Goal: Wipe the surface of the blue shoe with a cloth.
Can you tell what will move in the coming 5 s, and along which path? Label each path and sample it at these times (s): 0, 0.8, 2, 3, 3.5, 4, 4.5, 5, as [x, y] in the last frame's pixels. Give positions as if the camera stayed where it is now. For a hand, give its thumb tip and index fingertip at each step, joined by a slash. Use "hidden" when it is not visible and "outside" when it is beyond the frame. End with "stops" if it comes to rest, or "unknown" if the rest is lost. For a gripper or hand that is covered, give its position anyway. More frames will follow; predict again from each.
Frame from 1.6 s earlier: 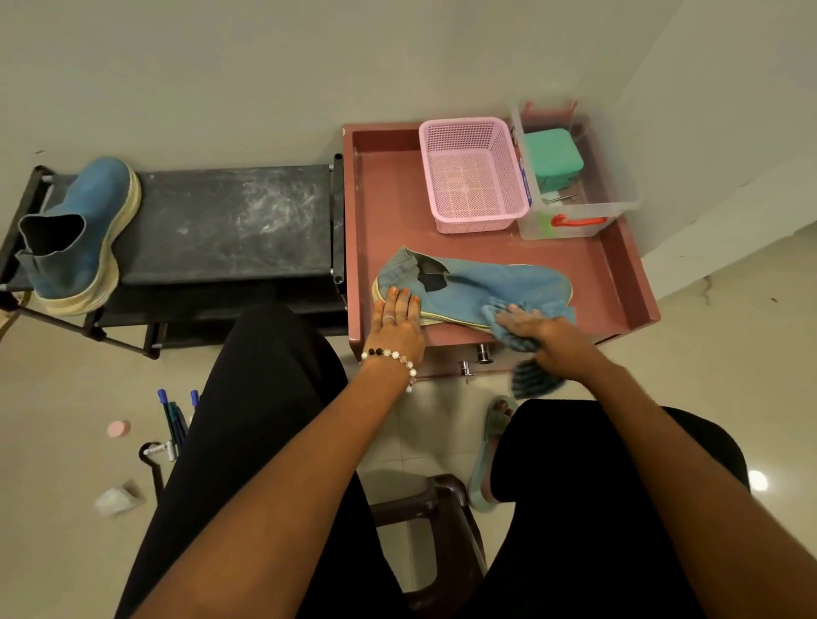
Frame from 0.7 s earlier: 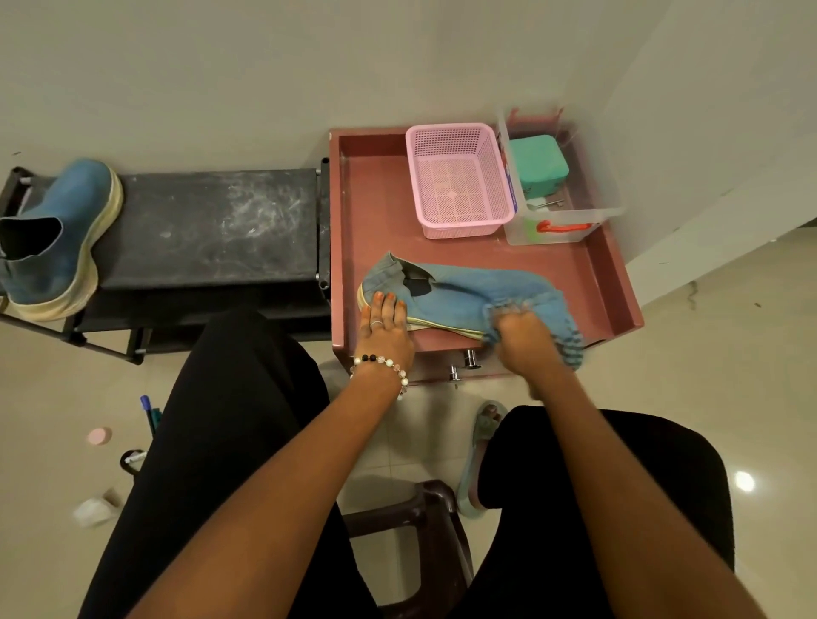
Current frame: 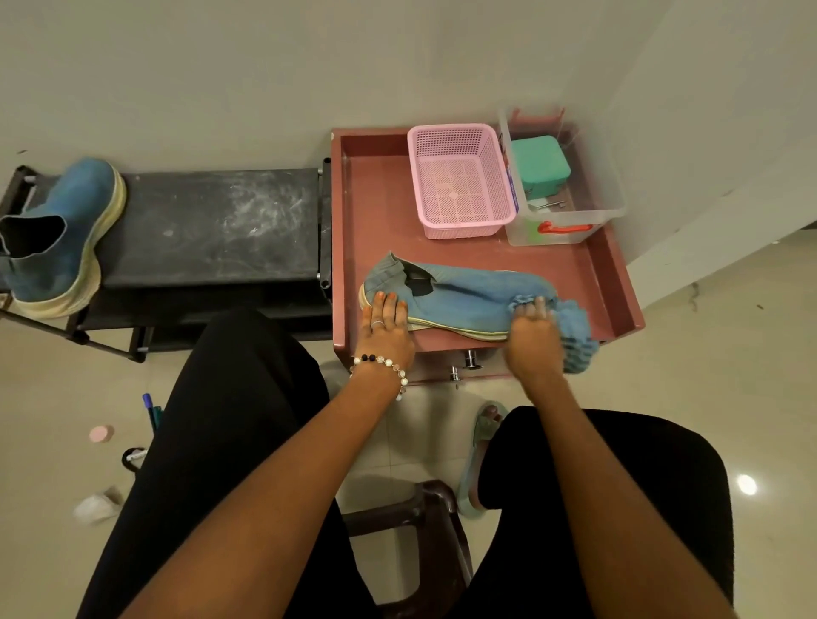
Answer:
blue slip-on shoe: [458, 296] [459, 296] [470, 286] [447, 281] [452, 282] [440, 282] [451, 272] [457, 272]
blue checked cloth: [562, 329] [543, 342] [531, 307] [462, 295] [462, 290] [460, 286] [423, 302] [426, 302]
left hand: [395, 326]/[395, 291] [395, 326]/[396, 291] [390, 320]/[396, 307] [399, 333]/[391, 281] [391, 339]/[385, 288] [394, 336]/[349, 266] [389, 334]/[369, 273] [386, 330]/[391, 273]
right hand: [522, 333]/[521, 312] [501, 342]/[517, 308] [555, 296]/[550, 282] [489, 323]/[452, 289] [421, 346]/[421, 298] [467, 340]/[446, 294] [428, 330]/[405, 307] [416, 340]/[402, 312]

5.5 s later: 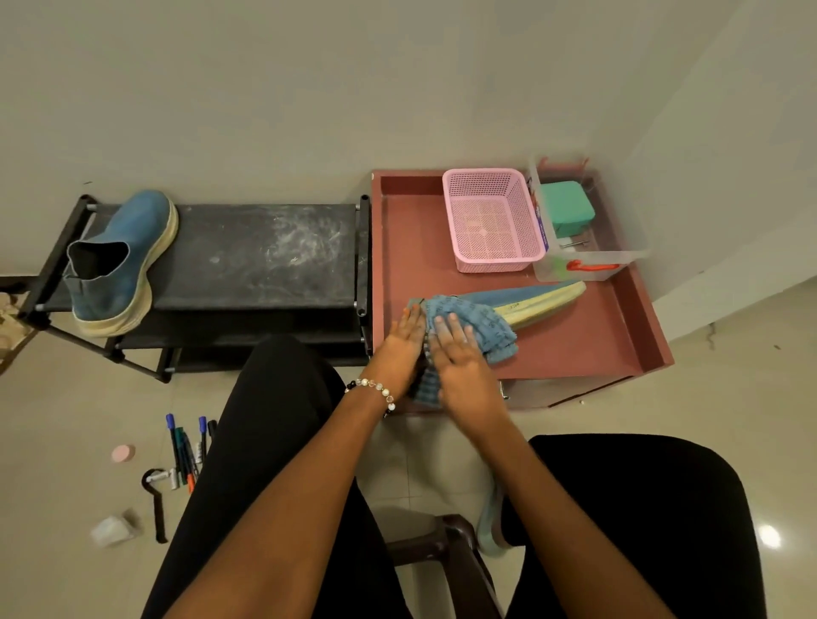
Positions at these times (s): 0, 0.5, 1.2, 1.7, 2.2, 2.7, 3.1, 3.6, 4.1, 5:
blue slip-on shoe: [495, 308] [501, 314] [505, 317] [501, 319] [519, 317] [492, 337] [478, 331] [476, 322] [476, 322] [468, 324]
blue checked cloth: [465, 334] [583, 297] [580, 293] [543, 318] [579, 342] [558, 392] [560, 360] [517, 368] [505, 398] [463, 365]
left hand: [409, 344]/[418, 297] [429, 348]/[426, 303] [427, 351]/[427, 306] [426, 353]/[427, 307] [410, 348]/[431, 308] [433, 351]/[445, 312] [427, 351]/[447, 322] [506, 331]/[462, 309] [501, 370]/[498, 340] [415, 346]/[427, 309]
right hand: [448, 375]/[437, 348] [586, 328]/[592, 285] [585, 336]/[584, 282] [556, 363]/[527, 328] [605, 341]/[593, 308] [586, 377]/[572, 370] [574, 331]/[568, 327] [542, 339]/[519, 324] [499, 394]/[496, 389] [476, 395]/[465, 347]

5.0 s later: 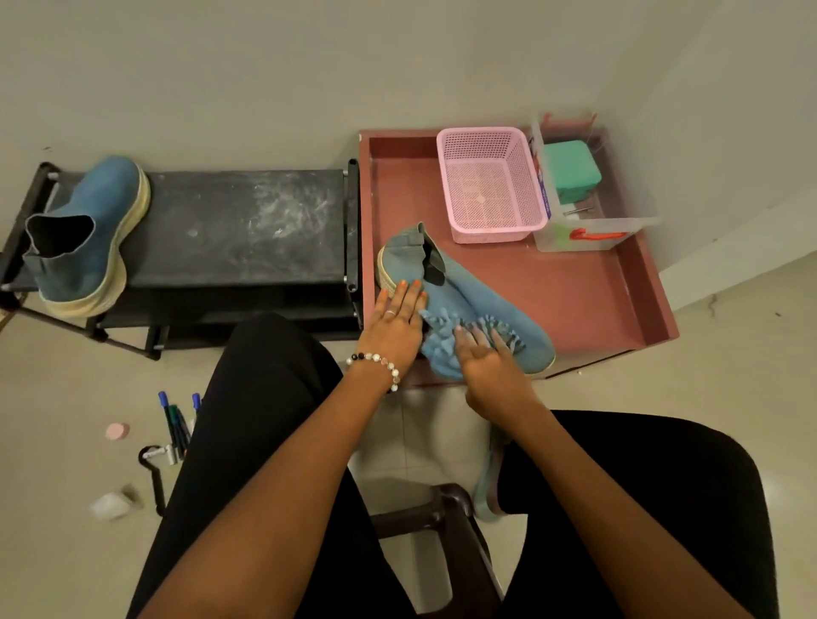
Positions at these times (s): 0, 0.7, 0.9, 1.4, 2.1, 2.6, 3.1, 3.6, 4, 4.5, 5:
blue checked cloth: [460, 342] [460, 310] [466, 333] [466, 310] [460, 316] [485, 357] [451, 313] [488, 354] [455, 306] [455, 310] [464, 318]
left hand: [409, 322]/[421, 283] [409, 320]/[416, 286] [410, 318]/[417, 281] [411, 323]/[416, 289] [404, 330]/[413, 292] [401, 331]/[420, 282] [401, 340]/[419, 284] [411, 320]/[419, 280] [397, 319]/[420, 274] [406, 319]/[420, 277] [407, 319]/[419, 277]
right hand: [473, 373]/[462, 323] [435, 334]/[438, 282] [474, 358]/[459, 311] [443, 335]/[440, 283] [459, 342]/[441, 298] [495, 371]/[470, 335] [452, 326]/[432, 291] [492, 368]/[473, 335] [450, 328]/[433, 281] [442, 324]/[428, 276] [437, 330]/[434, 277]

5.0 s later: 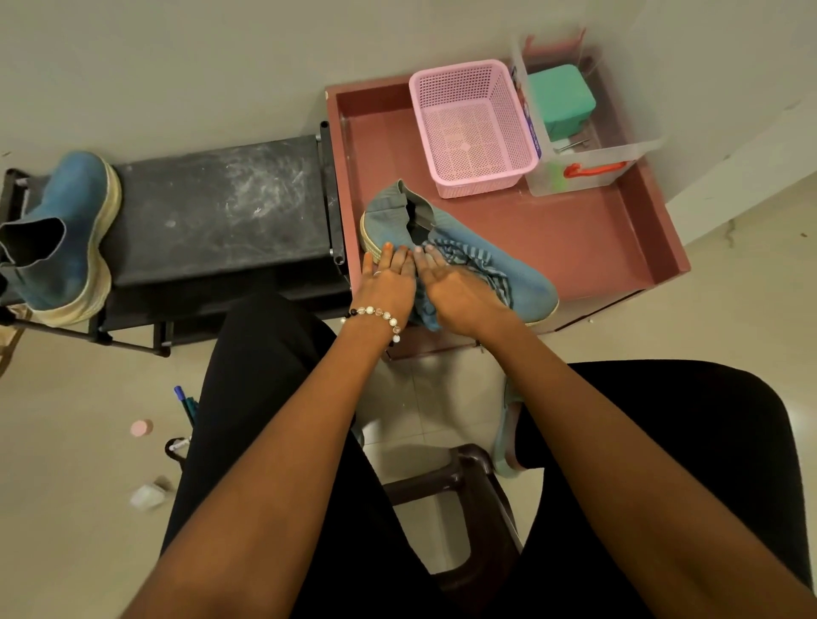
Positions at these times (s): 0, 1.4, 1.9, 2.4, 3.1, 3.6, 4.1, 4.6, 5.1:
blue slip-on shoe: [460, 251] [457, 256] [456, 262] [440, 261] [436, 252] [438, 262] [435, 250] stops
blue checked cloth: [457, 278] [453, 303] [564, 234] [503, 317] [471, 295] [454, 251] [462, 273] [461, 299] [464, 283]
left hand: [397, 287]/[406, 241] [386, 297]/[409, 243] [393, 291]/[410, 249] [421, 304]/[428, 271] [453, 324]/[420, 259] [455, 327]/[418, 261] [435, 352]/[421, 267] [439, 353]/[419, 268] [423, 333]/[418, 266]
right hand: [430, 294]/[421, 239] [460, 321]/[437, 274] [591, 259]/[580, 223] [525, 323]/[490, 287] [453, 328]/[454, 296] [445, 278]/[438, 240] [445, 303]/[439, 267] [463, 334]/[445, 301] [439, 307]/[432, 271]

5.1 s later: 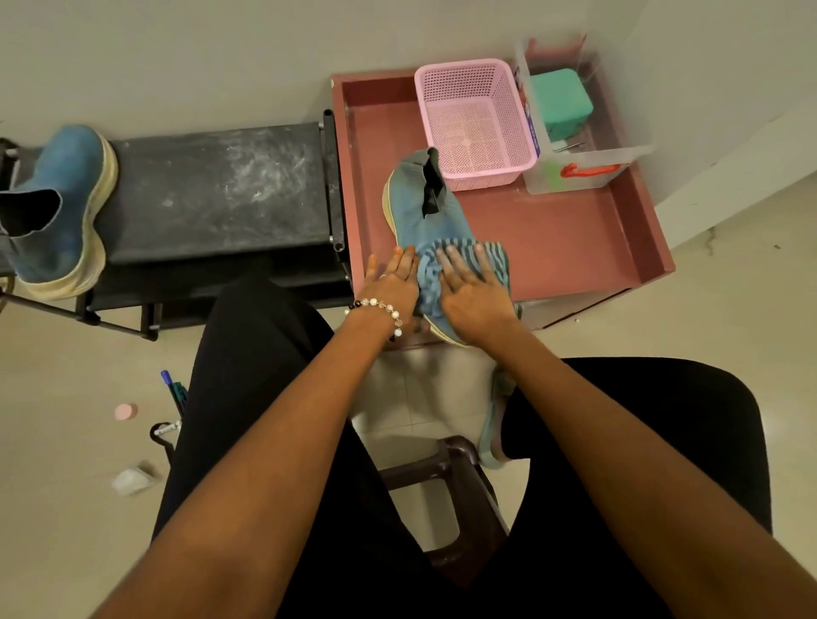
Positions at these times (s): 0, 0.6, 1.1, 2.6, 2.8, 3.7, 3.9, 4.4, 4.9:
blue checked cloth: [462, 273] [454, 271] [455, 249] [455, 321] [472, 344] [471, 290] [463, 290] [474, 287] [466, 241]
left hand: [420, 321]/[418, 255] [425, 317]/[417, 265] [427, 313]/[415, 255] [398, 292]/[412, 251] [409, 296]/[413, 252] [403, 287]/[416, 249] [403, 289]/[414, 249] [402, 292]/[415, 249] [407, 299]/[411, 252]
right hand: [437, 296]/[432, 261] [440, 301]/[434, 265] [436, 271]/[425, 228] [452, 338]/[422, 307] [485, 361]/[454, 339] [448, 320]/[436, 283] [451, 316]/[445, 287] [457, 315]/[436, 277] [429, 243]/[424, 210]

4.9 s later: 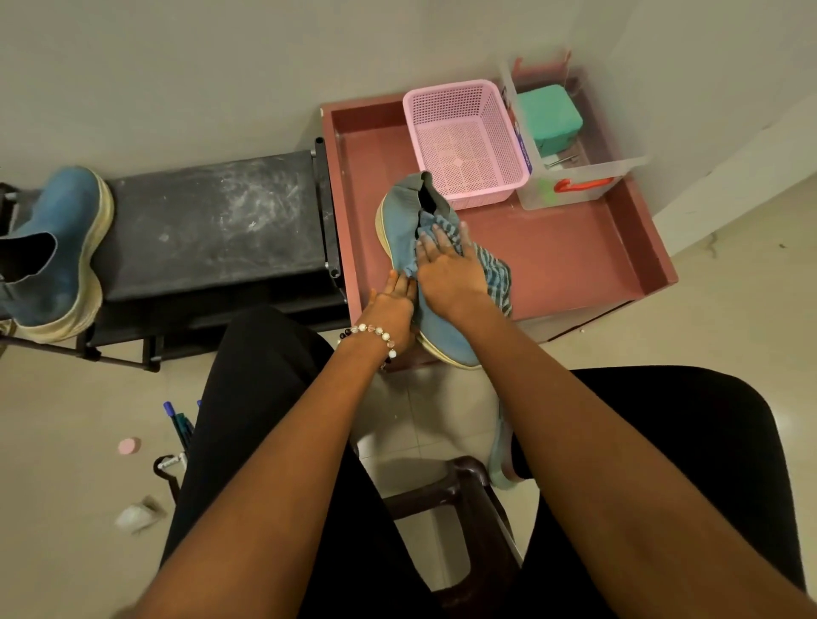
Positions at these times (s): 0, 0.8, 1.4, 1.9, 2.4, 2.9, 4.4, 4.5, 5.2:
blue checked cloth: [462, 262] [464, 261] [456, 250] [467, 318] [475, 303] [469, 272] [471, 294] [468, 323] [475, 326]
left hand: [405, 323]/[407, 275] [405, 317]/[410, 270] [431, 321]/[412, 269] [423, 305]/[407, 272] [421, 317]/[409, 273] [421, 315]/[416, 268] [418, 327]/[409, 277] stops
right hand: [424, 266]/[418, 232] [434, 272]/[426, 234] [432, 262]/[424, 228] [471, 351]/[453, 310] [457, 322]/[449, 279] [442, 276]/[430, 241] [472, 338]/[450, 294] [487, 374]/[456, 329] [503, 353]/[465, 317]

